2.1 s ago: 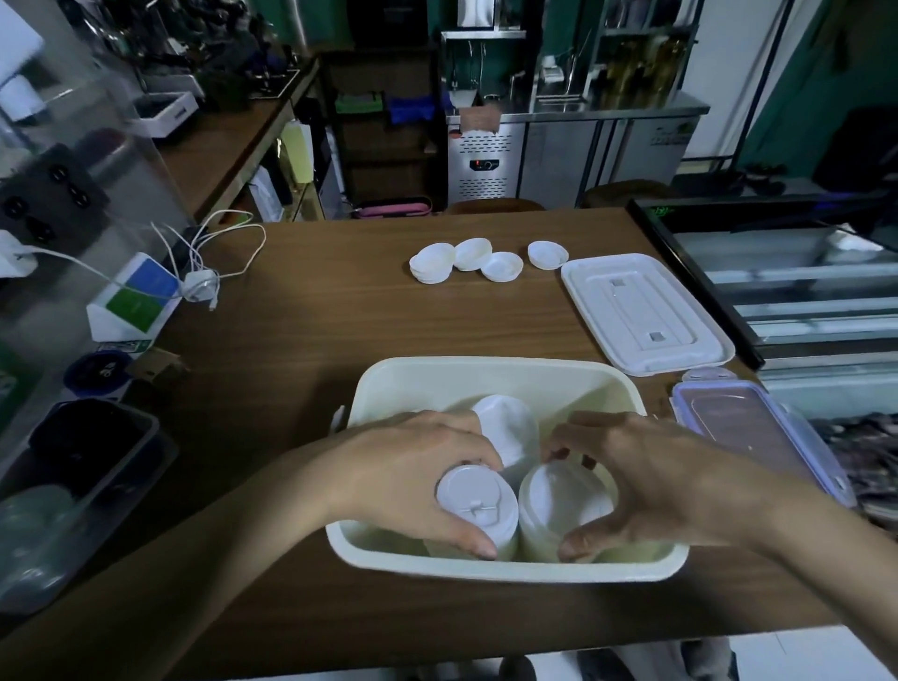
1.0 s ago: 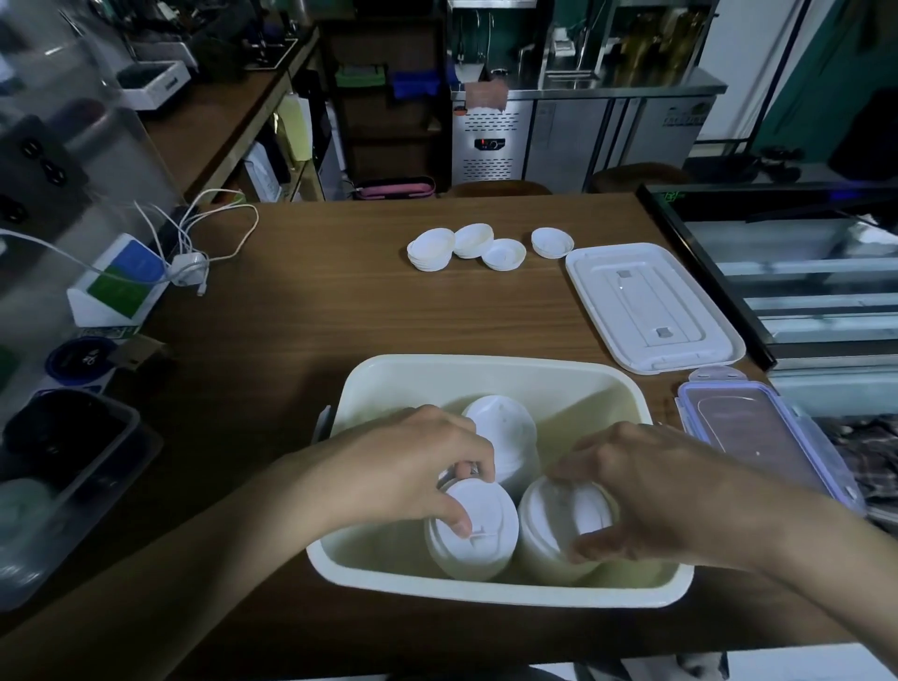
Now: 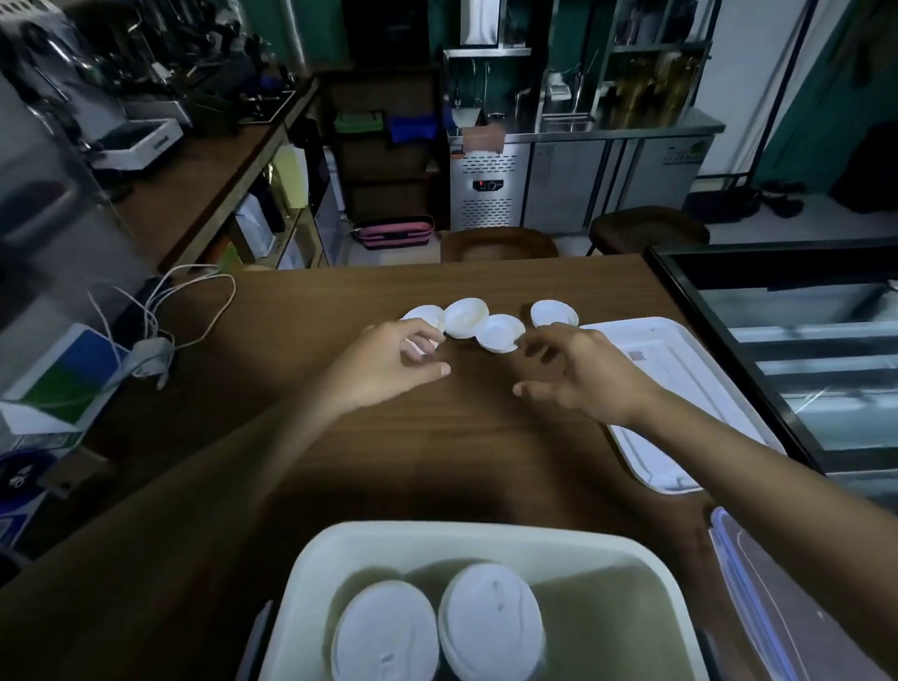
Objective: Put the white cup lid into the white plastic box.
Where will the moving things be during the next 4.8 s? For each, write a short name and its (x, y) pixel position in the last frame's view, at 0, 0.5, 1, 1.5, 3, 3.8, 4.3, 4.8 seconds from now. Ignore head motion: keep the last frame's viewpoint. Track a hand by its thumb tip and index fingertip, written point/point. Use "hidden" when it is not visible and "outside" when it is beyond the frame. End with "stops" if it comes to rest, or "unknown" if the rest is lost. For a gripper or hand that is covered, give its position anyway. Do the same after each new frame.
white cup lid: (424, 320) (423, 321) (410, 365) (386, 414) (361, 660) (380, 650) (385, 653) (375, 649)
white cup lid: (464, 316) (464, 313) (453, 348) (448, 397) (552, 623) (490, 616) stops
white cup lid: hidden hidden hidden (449, 436) (443, 487) stops
left hand: (448, 370)/(444, 346) (446, 341)/(418, 305) (426, 391)/(417, 355) (404, 449)/(398, 393) outside/(384, 594) outside/(408, 593) outside/(392, 599) (368, 462)/(372, 440)
right hand: (517, 396)/(519, 349) (457, 336)/(476, 302) (452, 376)/(454, 319) (454, 437)/(448, 377) outside/(498, 563) outside/(465, 571) outside/(463, 571) (496, 483)/(480, 434)

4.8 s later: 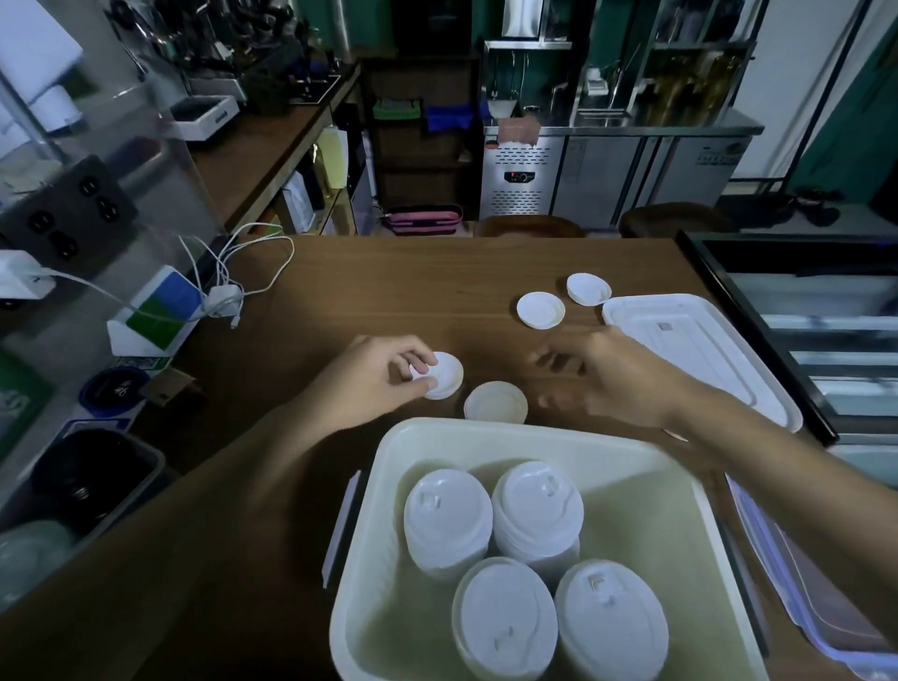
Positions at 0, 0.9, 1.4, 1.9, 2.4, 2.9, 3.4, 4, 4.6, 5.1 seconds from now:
white cup lid: (439, 375) (434, 377) (422, 373) (445, 375) (488, 447) (462, 529) (508, 591) (504, 602) (516, 605) (511, 599)
white cup lid: (495, 403) (480, 408) (498, 385) (524, 378) (566, 443) (647, 555) (611, 596) (612, 601) (611, 590) (616, 598)
left hand: (430, 383)/(434, 365) (442, 410)/(432, 360) (433, 400)/(421, 354) (454, 423)/(449, 337) (512, 532)/(509, 392) (486, 619)/(534, 485) outside/(535, 577) (524, 680)/(540, 567) (543, 663)/(540, 585) (556, 485)/(549, 447)
right hand: (542, 404)/(530, 363) (496, 440)/(476, 374) (505, 420)/(489, 363) (528, 430)/(521, 338) (564, 517)/(556, 404) (658, 655)/(601, 500) outside/(565, 540) outside/(602, 585) outside/(588, 563) (608, 525)/(594, 451)

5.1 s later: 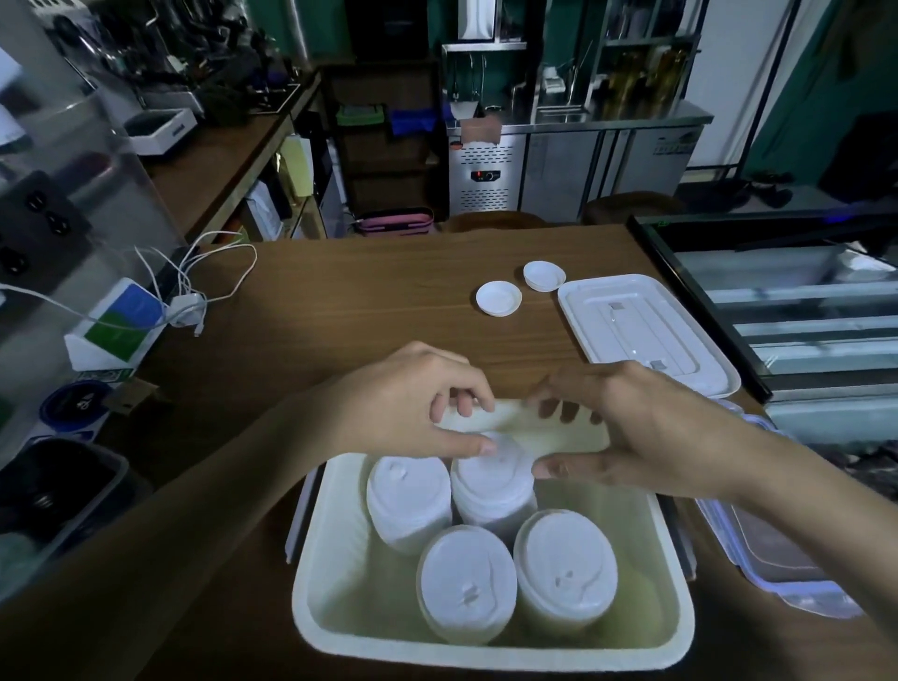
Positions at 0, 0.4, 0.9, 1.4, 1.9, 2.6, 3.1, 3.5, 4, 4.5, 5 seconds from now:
white cup lid: (498, 298) (498, 298) (499, 295) (486, 308) (453, 304) (429, 406) (385, 466) (403, 463) (407, 482) (417, 488) (419, 490)
white cup lid: (544, 275) (544, 275) (544, 272) (534, 278) (505, 287) (512, 388) (565, 444) (517, 466) (489, 465) (493, 472) (494, 474)
left hand: (494, 447)/(491, 415) (491, 327)/(487, 313) (510, 315)/(493, 270) (492, 326)/(479, 292) (455, 330)/(449, 273) (427, 464)/(421, 342) (390, 516)/(423, 404) (396, 505)/(427, 424) (415, 520)/(421, 436) (426, 508)/(436, 441) (425, 513)/(433, 450)
right hand: (537, 476)/(529, 413) (542, 335)/(542, 305) (542, 293)/(555, 267) (523, 294)/(534, 259) (495, 314)/(501, 267) (501, 448)/(503, 347) (555, 497)/(528, 395) (513, 516)/(489, 411) (471, 509)/(470, 413) (472, 496)/(478, 433) (469, 499)/(476, 425)

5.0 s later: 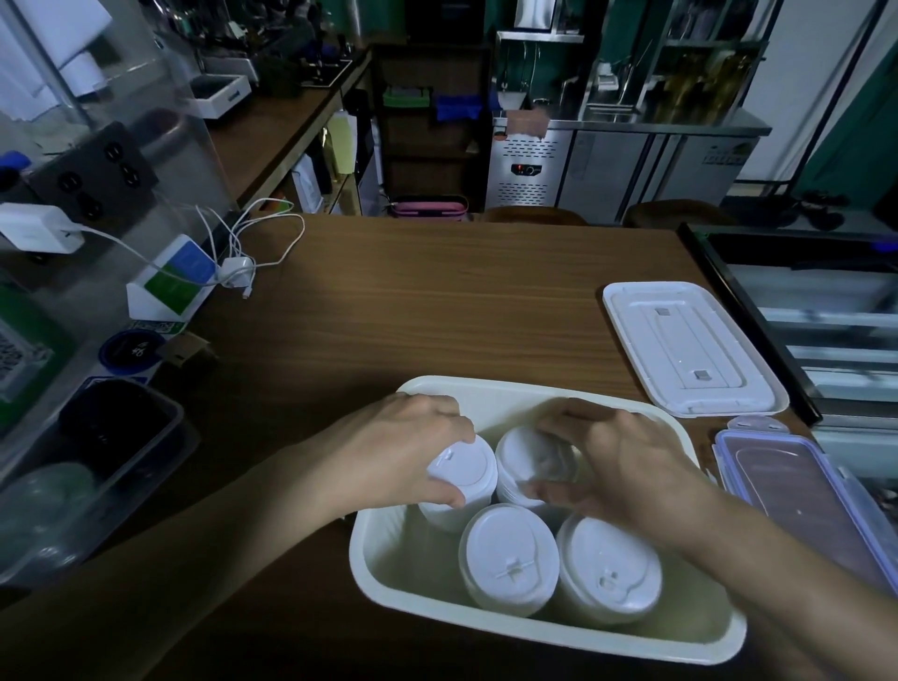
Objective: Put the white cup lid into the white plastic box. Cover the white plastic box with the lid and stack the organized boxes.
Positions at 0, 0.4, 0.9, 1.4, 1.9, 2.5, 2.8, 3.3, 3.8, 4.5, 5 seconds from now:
white cup lid: (460, 469) (455, 435) (443, 419) (443, 419) (443, 419) (443, 419) (443, 419) (443, 419) (443, 419) hidden hidden
white cup lid: (536, 462) (524, 424) (518, 411) (518, 411) (518, 411) (518, 411) (518, 411) (518, 411) (518, 411) hidden hidden
white plastic box lid: (690, 347) (690, 347) (690, 347) (690, 347) (690, 347) (675, 339) (644, 320) (583, 285) (499, 222) (515, 374) (523, 433)
left hand: (470, 491)/(480, 431) (470, 456)/(469, 403) (496, 412)/(501, 353) (557, 345)/(561, 301) (611, 305)/(629, 272) (587, 321)/(590, 320) (571, 310)/(566, 310) (504, 271)/(510, 264) (391, 173)/(390, 142) (388, 275)/(393, 248) (404, 352)/(410, 350)
right hand: (518, 482)/(526, 412) (522, 456)/(530, 380) (532, 413)/(528, 354) (594, 360)/(593, 313) (683, 362)/(701, 315) (643, 402)/(665, 352) (641, 388)/(645, 348) (650, 317)/(662, 315) (618, 203)/(629, 167) (623, 282)/(617, 256) (613, 353)/(606, 338)

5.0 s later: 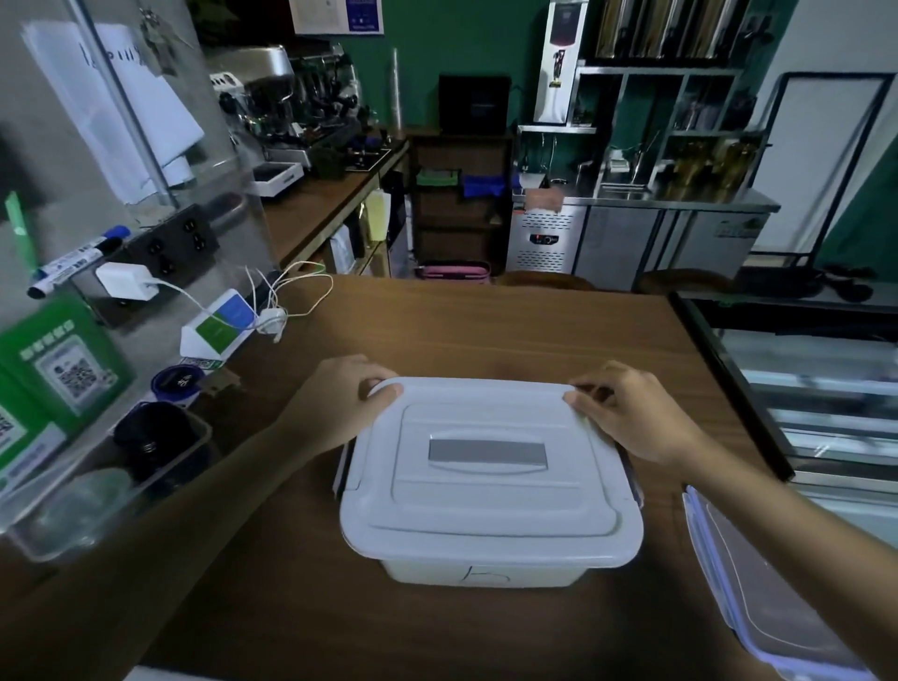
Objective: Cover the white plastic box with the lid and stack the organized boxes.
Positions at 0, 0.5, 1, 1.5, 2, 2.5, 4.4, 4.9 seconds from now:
white plastic box lid: (488, 461) (489, 460) (489, 452) (497, 442) (497, 426) (494, 407) hidden (492, 402)
white plastic box: (487, 534) (487, 534) (487, 534) (497, 518) (498, 496) (498, 480) (491, 453) (491, 453)
clear plastic box with black and clear lids: (115, 484) (115, 484) (115, 484) (115, 484) (115, 484) (115, 484) (129, 477) (154, 434)
left hand: (393, 387)/(398, 385) (399, 388)/(389, 376) (392, 430)/(399, 413) (398, 412)/(389, 378) (455, 494)/(430, 379) (455, 474)/(429, 373) unknown
right hand: (571, 396)/(568, 384) (566, 392)/(576, 399) (570, 439)/(577, 457) (586, 423)/(612, 398) (532, 498)/(553, 389) (524, 477)/(543, 387) (181, 406)/(179, 416) (218, 361)/(216, 363)

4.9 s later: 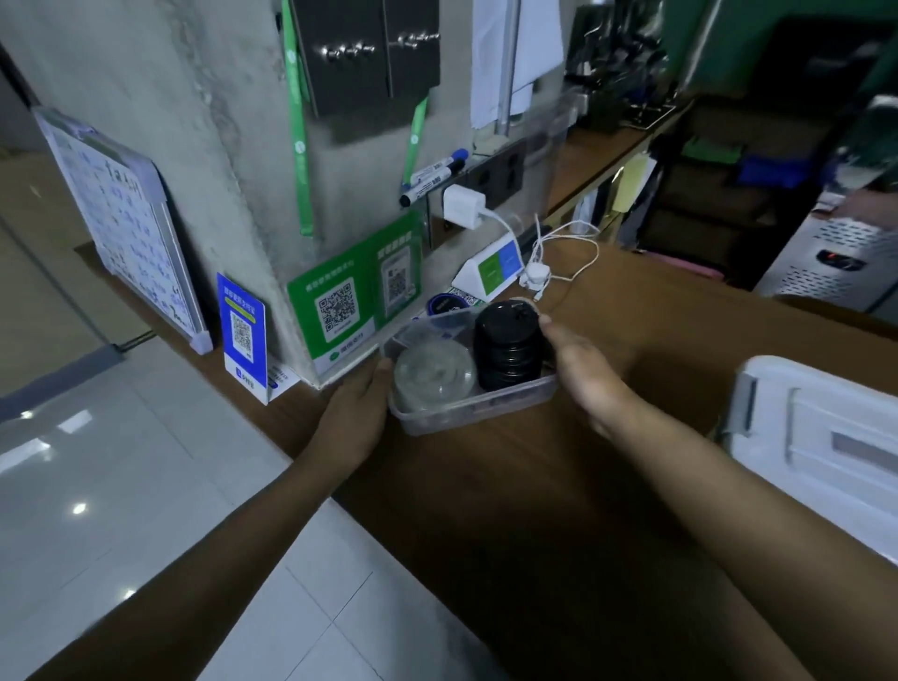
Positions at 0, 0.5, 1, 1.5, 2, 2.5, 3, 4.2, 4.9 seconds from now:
clear plastic box with black and clear lids: (470, 369) (753, 369) outside outside outside stops
left hand: (392, 354)/(404, 344) (689, 331)/(693, 326) outside outside/(866, 344) outside outside outside outside outside
right hand: (542, 318)/(527, 317) (836, 412)/(812, 326) outside outside outside outside outside unknown

